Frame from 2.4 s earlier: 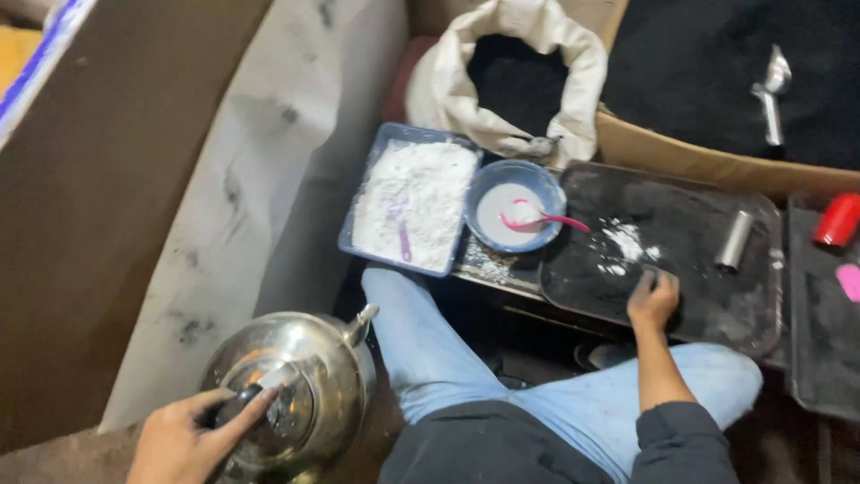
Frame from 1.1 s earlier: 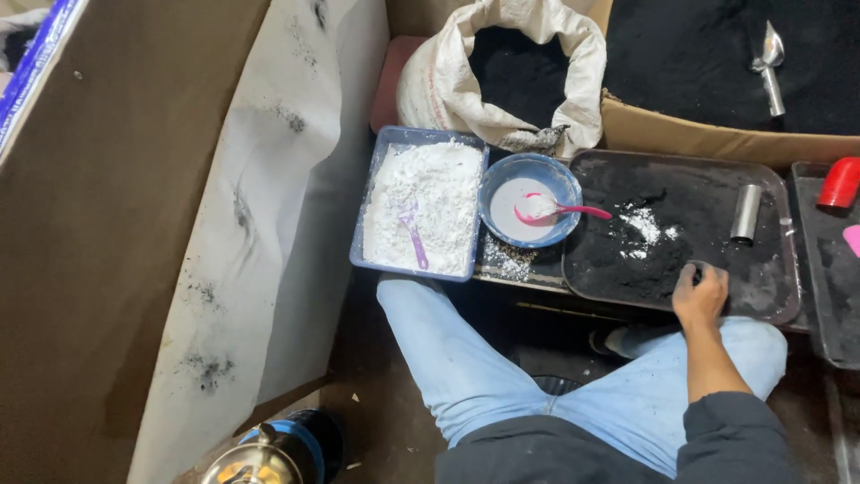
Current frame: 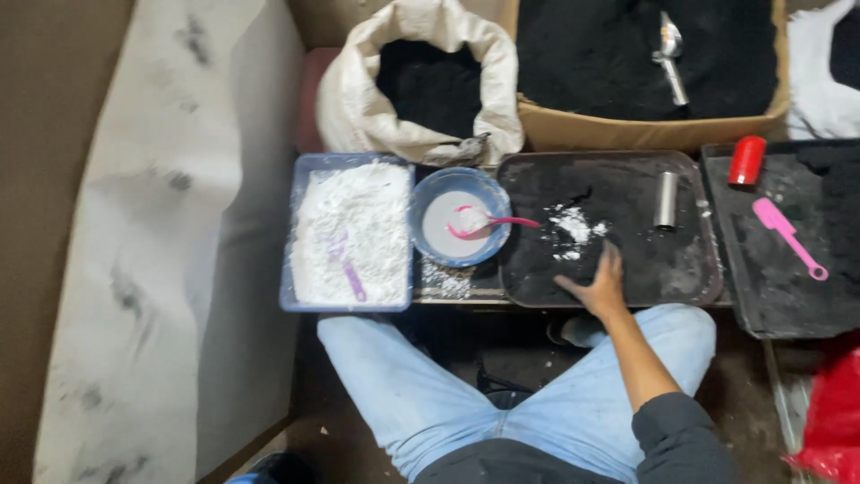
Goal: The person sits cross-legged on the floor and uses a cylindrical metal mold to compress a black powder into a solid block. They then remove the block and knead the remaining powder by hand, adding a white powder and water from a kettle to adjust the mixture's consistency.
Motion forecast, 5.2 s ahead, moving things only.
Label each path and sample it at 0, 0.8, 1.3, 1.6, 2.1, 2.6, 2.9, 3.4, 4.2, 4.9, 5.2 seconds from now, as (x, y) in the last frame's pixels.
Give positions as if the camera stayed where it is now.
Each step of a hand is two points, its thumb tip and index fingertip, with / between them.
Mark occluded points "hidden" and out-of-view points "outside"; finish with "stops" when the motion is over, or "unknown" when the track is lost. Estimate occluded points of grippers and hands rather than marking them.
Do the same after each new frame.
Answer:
mound of black powder mixture: (570, 251) (574, 245) (578, 240) (583, 235) (574, 242) (577, 244) (577, 234) (596, 237) (582, 247) stops
right hand: (557, 279)/(608, 240) (564, 281)/(590, 243) (588, 251)/(598, 230) (604, 221)/(604, 205) (552, 200)/(550, 188) (566, 234)/(556, 218) (581, 233)/(593, 203) (628, 224)/(619, 215) stops

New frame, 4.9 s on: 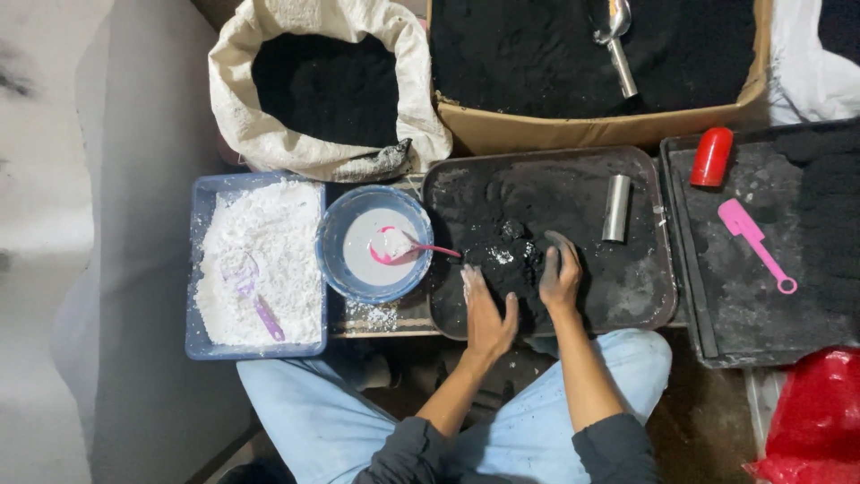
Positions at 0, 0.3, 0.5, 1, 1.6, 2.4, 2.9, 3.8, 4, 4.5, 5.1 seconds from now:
mound of black powder mixture: (512, 272) (508, 271) (509, 271) (508, 270) (505, 272) (505, 258) (504, 246) (515, 262) (511, 261) (517, 256) (503, 258)
left hand: (510, 295)/(475, 266) (508, 313)/(454, 292) (508, 302)/(467, 276) (506, 305)/(458, 284) (497, 308)/(454, 286) (492, 251)/(490, 223) (517, 263)/(515, 253) (507, 282)/(518, 246) (507, 281)/(505, 234) (506, 274)/(517, 224) (496, 285)/(479, 248)
right hand: (556, 244)/(546, 233) (555, 245)/(547, 233) (556, 245)/(547, 233) (555, 245)/(547, 233) (556, 244)/(546, 234) (505, 259)/(502, 231) (516, 237)/(521, 243) (516, 261)/(518, 235) (507, 261)/(517, 230) (515, 258)/(516, 234) (501, 264)/(510, 226)

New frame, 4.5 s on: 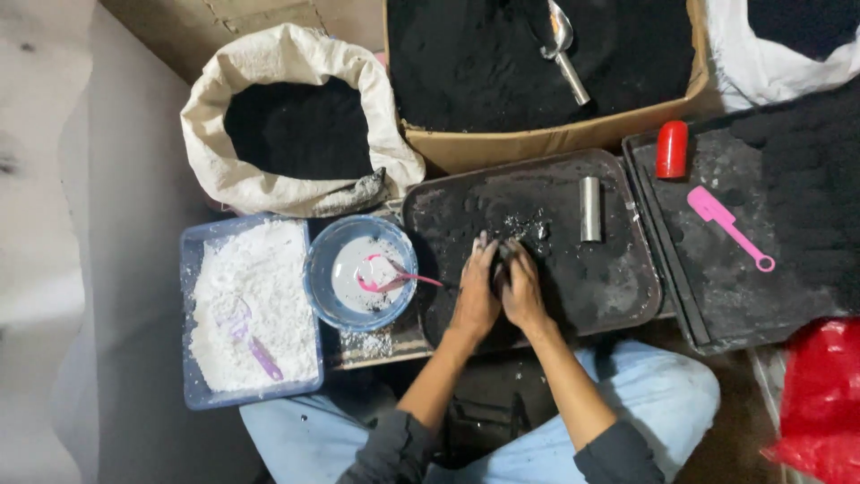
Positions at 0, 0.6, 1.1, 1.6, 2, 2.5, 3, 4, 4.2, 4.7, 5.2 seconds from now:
mound of black powder mixture: (499, 269) (487, 273) (487, 270) (496, 267) (485, 272) (485, 272) (482, 271) (489, 256) (492, 266) (480, 271) (493, 264)
left hand: (491, 288)/(493, 239) (483, 301)/(461, 266) (486, 304)/(459, 275) (485, 257)/(469, 230) (482, 275)/(470, 247) (473, 269)/(459, 245) (467, 277)/(455, 252) (478, 249)/(474, 226) (473, 259)/(464, 234) (465, 276)/(452, 254) (495, 252)/(488, 221)
right hand: (498, 271)/(495, 248) (486, 279)/(489, 242) (466, 256)/(475, 248) (499, 269)/(503, 236) (485, 270)/(478, 256) (494, 305)/(487, 259) (468, 263)/(474, 252) (484, 237)/(486, 240) (476, 242)/(491, 233) (463, 255)/(460, 229) (484, 278)/(492, 235)

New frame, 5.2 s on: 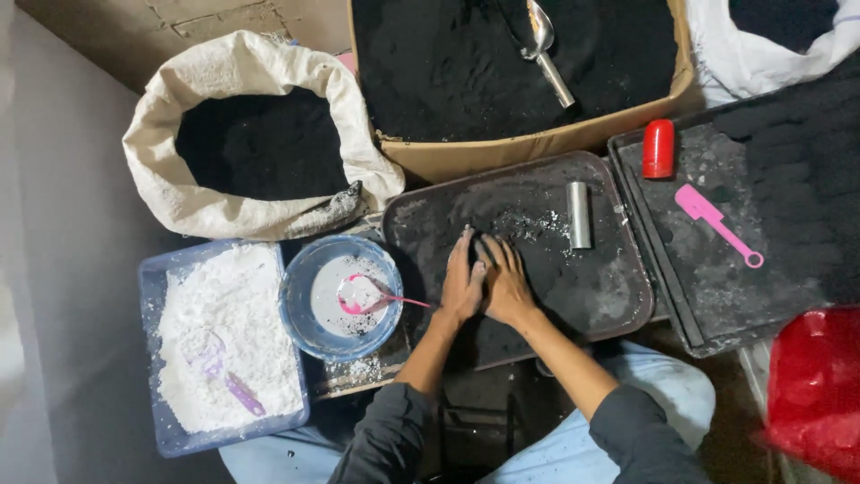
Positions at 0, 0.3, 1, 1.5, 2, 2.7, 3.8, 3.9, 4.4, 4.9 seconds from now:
mound of black powder mixture: (482, 276) (479, 271) (484, 292) (479, 295) (463, 286) (495, 272) (500, 273) (504, 270) (474, 283) (470, 269)
left hand: (485, 264)/(475, 232) (463, 260)/(464, 236) (488, 309)/(467, 284) (474, 315)/(457, 288) (451, 302)/(439, 266) (474, 247)/(468, 223) (473, 243)/(459, 221) (487, 243)/(472, 221) (456, 276)/(453, 251) (455, 269)/(452, 246)
right hand: (474, 290)/(480, 244) (482, 251)/(475, 247) (470, 272)/(478, 242) (474, 277)/(493, 272) (457, 270)/(459, 257) (496, 239)/(504, 211) (521, 244)/(530, 228) (520, 230)/(539, 205) (471, 312)/(471, 271) (463, 255)/(466, 254)

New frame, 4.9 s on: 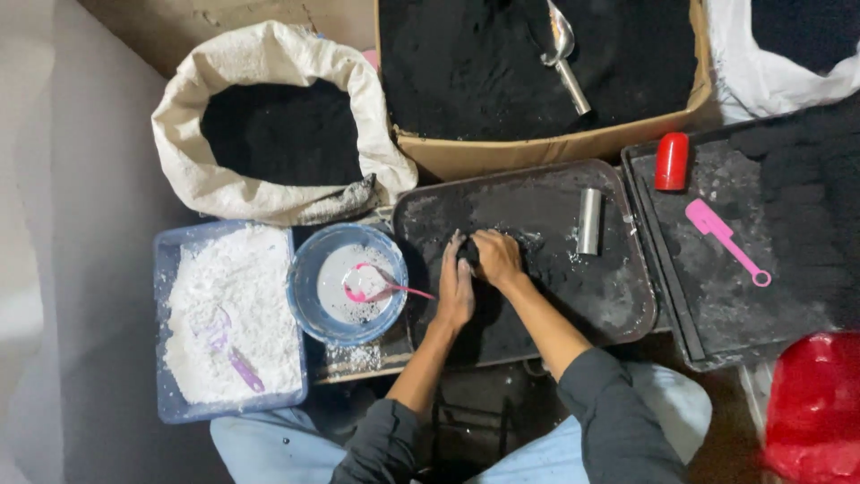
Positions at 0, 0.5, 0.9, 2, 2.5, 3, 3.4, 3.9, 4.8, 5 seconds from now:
mound of black powder mixture: (477, 269) (480, 275) (485, 272) (493, 269) (483, 280) (486, 281) (508, 284) (492, 284) stops
left hand: (462, 267)/(462, 244) (507, 302)/(501, 294) (492, 300)/(489, 295) (476, 265)/(474, 248) (496, 306)/(468, 259) (481, 294)/(460, 263) (490, 293)/(497, 255) (508, 305)/(482, 254) stops
right hand: (472, 256)/(475, 255) (492, 292)/(493, 239) (487, 306)/(501, 246) (503, 240)/(505, 218) (479, 280)/(479, 253) (481, 233)/(493, 246) (512, 257)/(526, 232) (488, 277)/(493, 248) (466, 283)/(476, 248) (478, 262)/(482, 243)

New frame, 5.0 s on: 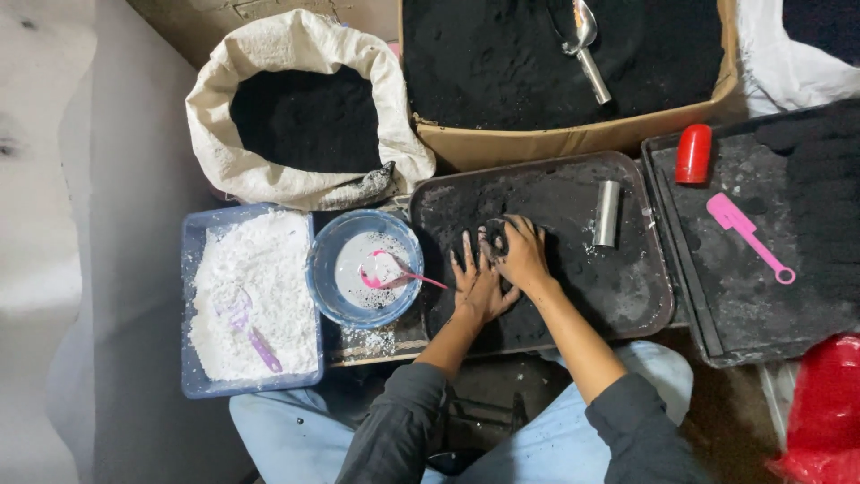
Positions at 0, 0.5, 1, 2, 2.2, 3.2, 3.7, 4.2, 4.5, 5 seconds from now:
mound of black powder mixture: (497, 266) (515, 267) (512, 268) (485, 272) (482, 269) (495, 266) (514, 281) (502, 273) (498, 276) (509, 269)
left hand: (520, 293)/(499, 242) (525, 282)/(513, 226) (503, 284)/(501, 252) (467, 262)/(468, 241) (468, 266)/(470, 246) (495, 257)/(486, 243) (507, 331)/(472, 258) (509, 326)/(493, 239) (497, 292)/(493, 246) (486, 288)/(476, 235)
right hand: (490, 245)/(494, 226) (521, 269)/(527, 243) (522, 241)/(530, 247) (488, 284)/(482, 268) (482, 266)/(483, 268) (493, 258)/(492, 254) (548, 334)/(549, 252) (507, 296)/(498, 242) (500, 260)/(501, 258) (521, 278)/(515, 229)

